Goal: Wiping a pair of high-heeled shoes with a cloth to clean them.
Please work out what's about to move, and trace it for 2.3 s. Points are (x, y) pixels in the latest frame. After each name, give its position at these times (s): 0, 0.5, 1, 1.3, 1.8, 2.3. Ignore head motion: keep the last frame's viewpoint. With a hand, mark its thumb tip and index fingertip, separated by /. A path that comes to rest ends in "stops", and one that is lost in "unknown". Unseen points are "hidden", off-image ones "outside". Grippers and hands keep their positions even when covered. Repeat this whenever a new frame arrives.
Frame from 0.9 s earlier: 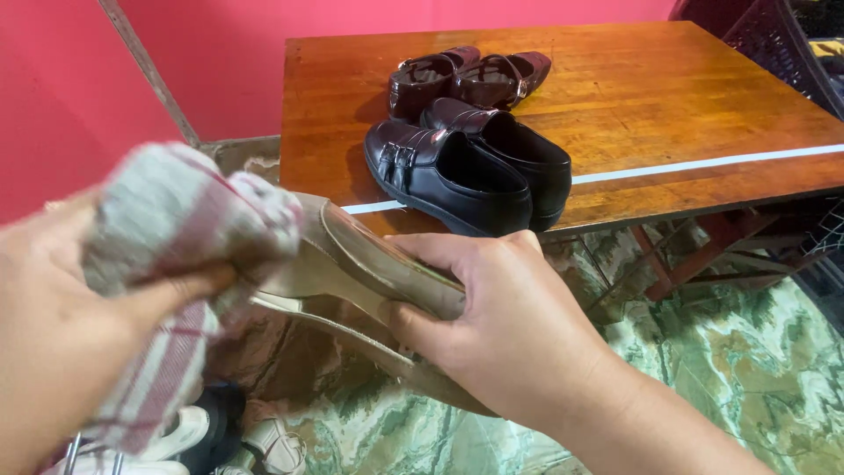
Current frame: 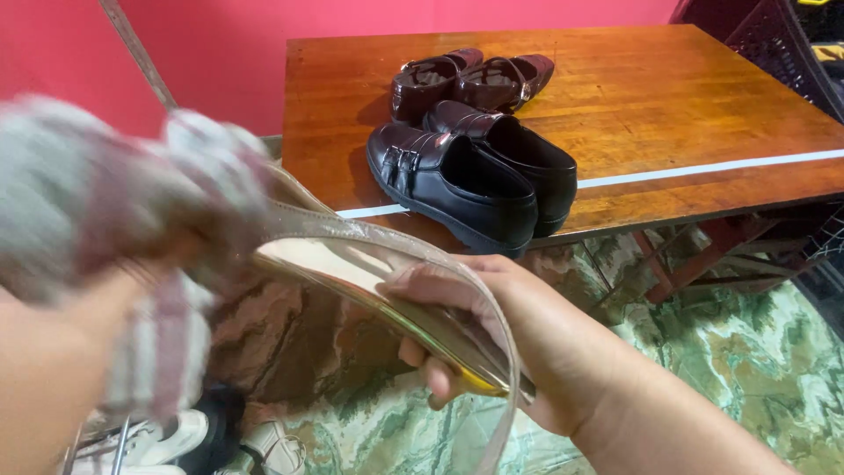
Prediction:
beige pointed slingback high-heeled shoe: (363, 284) (341, 272) (357, 281) (356, 248) (382, 233) (393, 267)
grey and maroon plaid cloth: (132, 224) (181, 245) (283, 263) (323, 328) (380, 377) (248, 431)
left hand: (148, 271)/(101, 230) (227, 277)/(194, 200) (262, 338)/(294, 279) (257, 419)/(319, 309) (355, 461)/(379, 350) outside/(173, 451)
right hand: (405, 277)/(379, 305) (383, 268)/(367, 309) (400, 237)/(378, 286) (438, 239)/(395, 246) (469, 229)/(421, 210) (433, 297)/(405, 258)

